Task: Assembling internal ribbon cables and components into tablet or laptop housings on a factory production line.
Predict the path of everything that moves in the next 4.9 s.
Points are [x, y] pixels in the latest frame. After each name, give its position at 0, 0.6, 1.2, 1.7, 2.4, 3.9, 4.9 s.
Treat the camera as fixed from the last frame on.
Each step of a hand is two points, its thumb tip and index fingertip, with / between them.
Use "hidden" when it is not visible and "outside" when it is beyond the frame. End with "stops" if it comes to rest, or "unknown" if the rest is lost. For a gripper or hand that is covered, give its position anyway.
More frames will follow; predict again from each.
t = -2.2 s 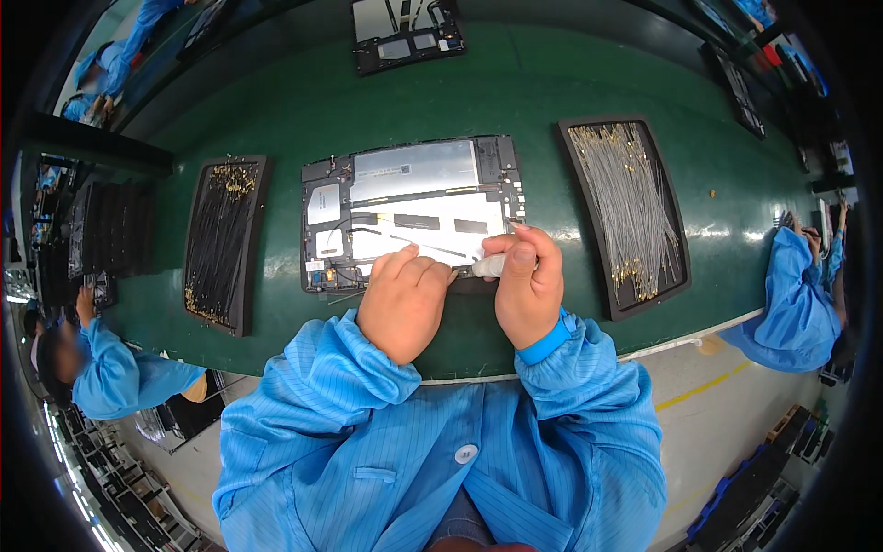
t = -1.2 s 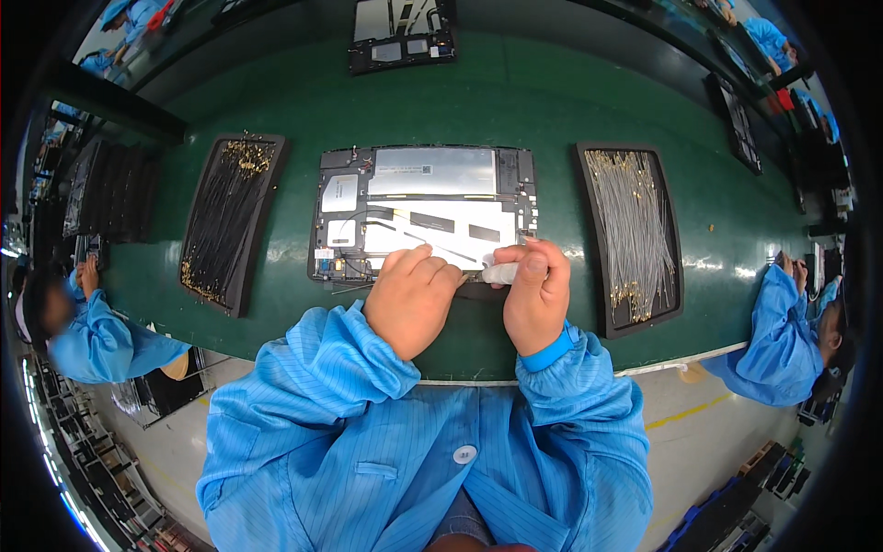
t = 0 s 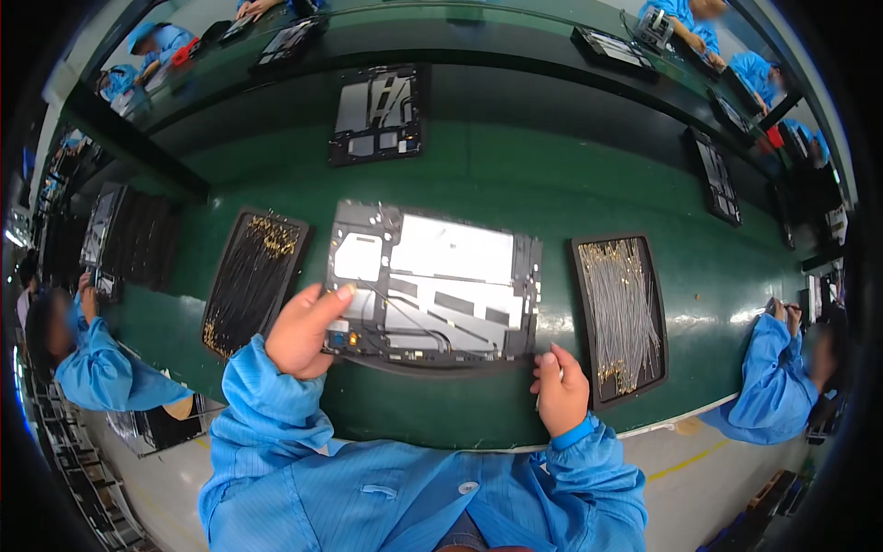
open tablet housing on foam pad: [433, 290] [505, 125] stops
open tablet housing on foam pad: [378, 115] [378, 115] [354, 106] [378, 94] [446, 352] stops
small white-wrapped pressing tool: [538, 402] hidden hidden hidden [555, 389] hidden [442, 391]
thin black cable with gold ends: hidden hidden hidden hidden hidden [399, 438] [317, 399]
left hand: [349, 288]/[367, 283] [419, 124]/[399, 130] [310, 134]/[316, 142] [287, 137]/[301, 131] [261, 271]/[247, 262] [367, 428]/[370, 417] [406, 393]/[410, 383]
right hand: [544, 359]/[545, 347] [540, 381]/[546, 369] [543, 386]/[547, 374] [547, 379]/[554, 370] [575, 348]/[573, 338] [429, 450]/[428, 445] [464, 381]/[466, 359]

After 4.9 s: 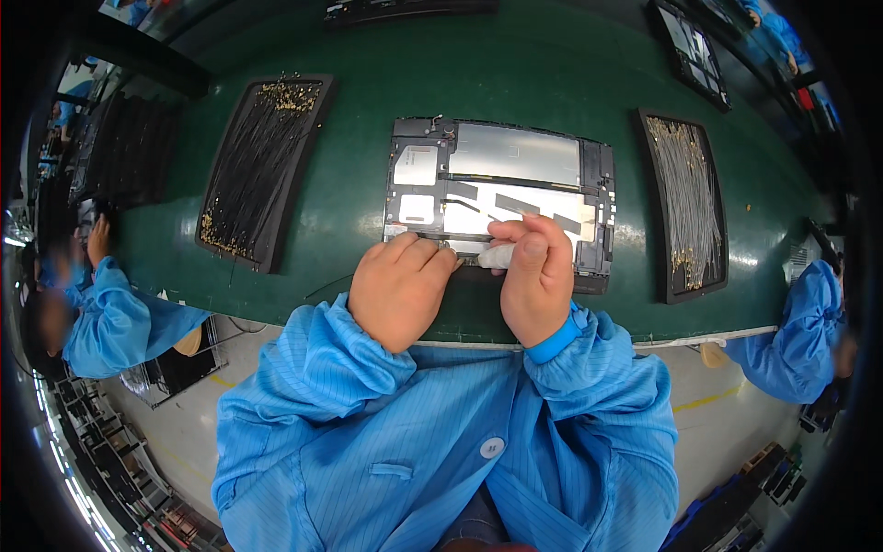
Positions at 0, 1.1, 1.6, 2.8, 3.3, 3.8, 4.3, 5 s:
small white-wrapped pressing tool: [494, 258] [486, 235] [489, 237] [483, 255] [490, 260] [482, 260] [581, 310] [673, 362]
thin black cable with gold ends: [331, 286] [340, 270] [361, 213] [424, 263] [427, 241] [428, 232] [470, 169] [470, 169]
left hand: [445, 272]/[449, 257] [380, 245]/[391, 267] [375, 215]/[381, 224] [429, 294]/[427, 280] [427, 274]/[433, 264] [433, 273]/[441, 270] [408, 264]/[432, 270] [401, 269]/[421, 274]
right hand: [523, 239]/[520, 218] [513, 183]/[496, 186] [518, 182]/[505, 181] [463, 199]/[459, 187] [443, 211]/[446, 190] [435, 210]/[449, 201] [719, 262]/[723, 261] [693, 304]/[685, 305]

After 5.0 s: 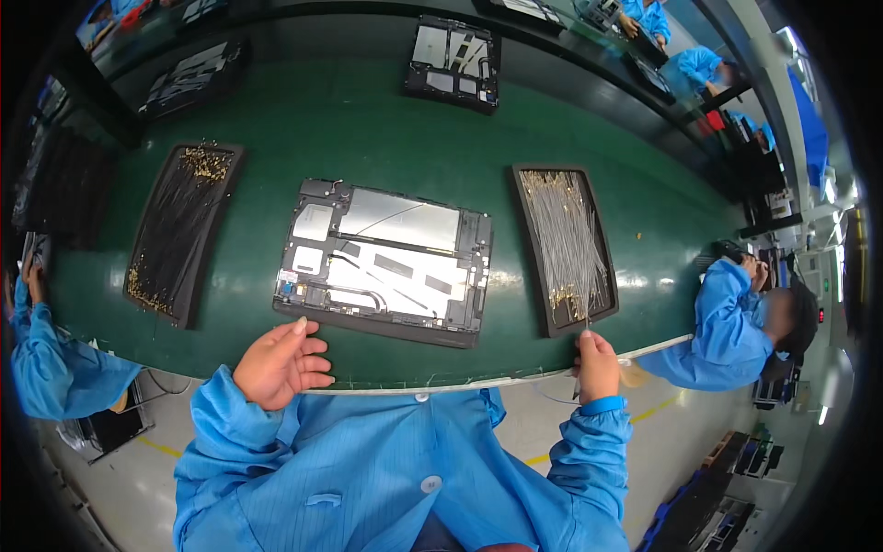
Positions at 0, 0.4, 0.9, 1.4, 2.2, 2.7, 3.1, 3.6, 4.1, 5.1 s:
open tablet housing on foam pad: [384, 261] [384, 261] [384, 261] [384, 261] [384, 261] [386, 264] [387, 263] [382, 242] [421, 133] [441, 68]
open tablet housing on foam pad: [453, 62] [453, 62] [453, 62] [453, 62] [453, 62] [453, 62] [453, 62] [453, 62] [453, 62] [319, 36]
small white-wrapped pressing tool: [577, 388] [586, 380] [468, 374] [457, 323] [426, 311] [488, 334] [492, 336] [501, 331] [494, 334] [505, 349]
thin gray cable with gold ends: [588, 297] [584, 336] [426, 345] [308, 326] hidden hidden hidden hidden hidden hidden
left hand: [299, 324]/[318, 328] [396, 394]/[393, 352] [410, 341]/[414, 328] [401, 332]/[410, 318] [384, 321]/[394, 308] [290, 256]/[285, 262] [296, 253]/[312, 260] [283, 245]/[305, 242] [340, 126]/[363, 131] [256, 64]/[263, 81]
right hand: [589, 333]/[582, 336] [606, 342]/[595, 337] [459, 330]/[447, 328] [489, 310]/[480, 294] [441, 296]/[439, 289] [512, 292]/[501, 291] [515, 293]/[505, 290] [524, 291]/[513, 288] [497, 306]/[503, 298] [519, 323]/[527, 315]

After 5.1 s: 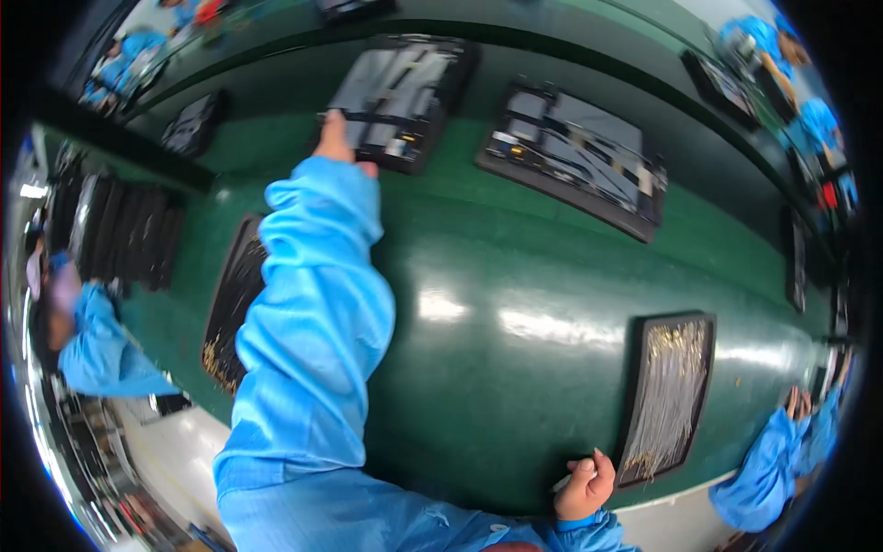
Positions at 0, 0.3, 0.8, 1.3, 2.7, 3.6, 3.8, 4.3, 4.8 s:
open tablet housing on foam pad: [400, 99] [400, 96] [470, 395] [509, 413] stops
small white-wrapped pressing tool: [563, 483] [557, 480] [576, 461] [595, 452] hidden [509, 500] [497, 493] [483, 489] [474, 493]
thin black cable with gold ends: hidden hidden hidden hidden [445, 520] [347, 472] stops
left hand: [327, 114]/[339, 131] [352, 122]/[360, 124] [358, 365]/[387, 342] [286, 293]/[270, 280] [405, 507]/[415, 506] [438, 469]/[445, 467] [441, 469]/[448, 464] unknown
right hand: [584, 464]/[596, 453] [571, 457]/[583, 449] [606, 441]/[609, 429] [629, 430]/[628, 417] [471, 539]/[469, 517] [543, 484]/[527, 458] [530, 492]/[527, 459] [505, 491]/[512, 465] [484, 490]/[487, 470]

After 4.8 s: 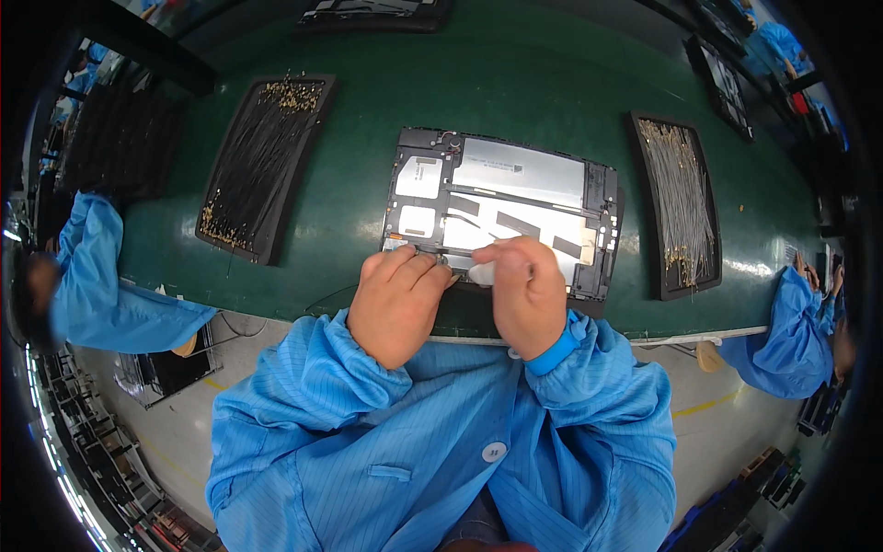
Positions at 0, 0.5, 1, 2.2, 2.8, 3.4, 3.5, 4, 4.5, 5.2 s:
small white-wrapped pressing tool: [481, 275] [487, 256] [497, 251] hidden hidden hidden hidden hidden hidden [590, 294]
thin black cable with gold ends: [331, 294] [370, 284] [444, 302] [436, 266] [465, 200] stops
thin gray cable with gold ends: hidden hidden hidden hidden [689, 271] [537, 308] [522, 299] [531, 359] [541, 352] [418, 287]
left hand: [435, 289]/[443, 270] [426, 304]/[420, 286] [420, 316]/[427, 315] [416, 278]/[430, 297] [407, 266]/[436, 296] [521, 376]/[546, 355] [514, 378]/[538, 360] [503, 359]/[515, 341] [520, 360]/[537, 347] [516, 296]/[531, 280]
right hand: [491, 254]/[490, 246] [499, 228]/[489, 227] [539, 204]/[511, 202] [423, 240]/[429, 230] [689, 275]/[693, 274] [548, 375]/[543, 367] [537, 381]/[527, 380] [549, 375]/[543, 380] [551, 350]/[538, 370] [628, 287]/[612, 269]

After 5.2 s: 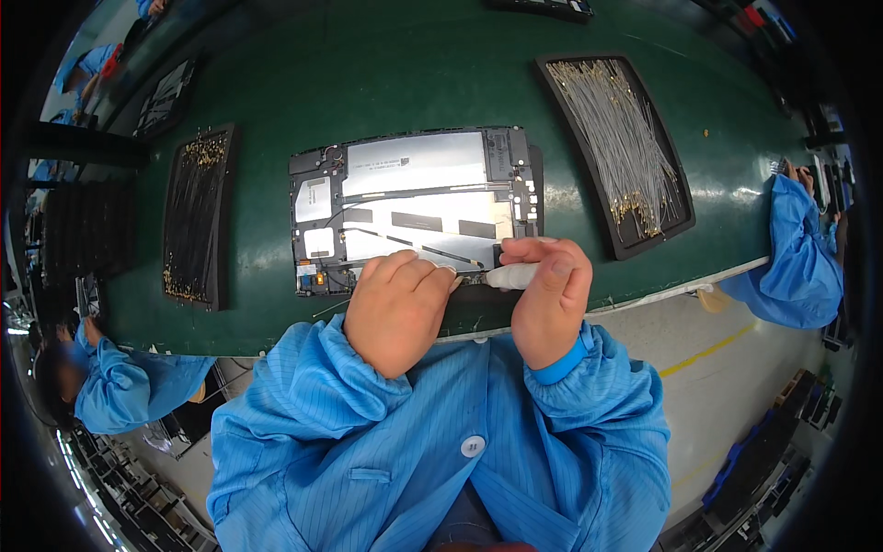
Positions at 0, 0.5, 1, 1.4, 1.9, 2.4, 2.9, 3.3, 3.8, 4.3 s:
open tablet housing on foam pad: [415, 213] [415, 213] [415, 213] [416, 221] [316, 91] [287, 38] stops
open tablet housing on foam pad: [541, 6] [541, 6] [541, 6] [541, 6] [541, 6] [541, 6] outside outside [441, 221] [434, 223]
small white-wrapped pressing tool: [509, 277] [498, 278] [511, 261] [567, 301] hidden hidden hidden hidden hidden hidden
left hand: [440, 292]/[449, 273] [444, 295]/[449, 276] [374, 234]/[378, 226] [299, 254]/[321, 259] [216, 120]/[225, 118] [316, 19]/[326, 41] [406, 3]/[403, 9] [289, 39]/[300, 32] [340, 130]/[344, 147] [221, 192]/[217, 196]
right hand: [551, 261]/[536, 241] [526, 272]/[520, 253] [537, 222]/[526, 212] [553, 228]/[536, 234] [521, 190]/[528, 179] [526, 203]/[533, 192] [540, 214]/[547, 196] [554, 195]/[557, 189] [587, 151]/[580, 151] [440, 326]/[436, 316]

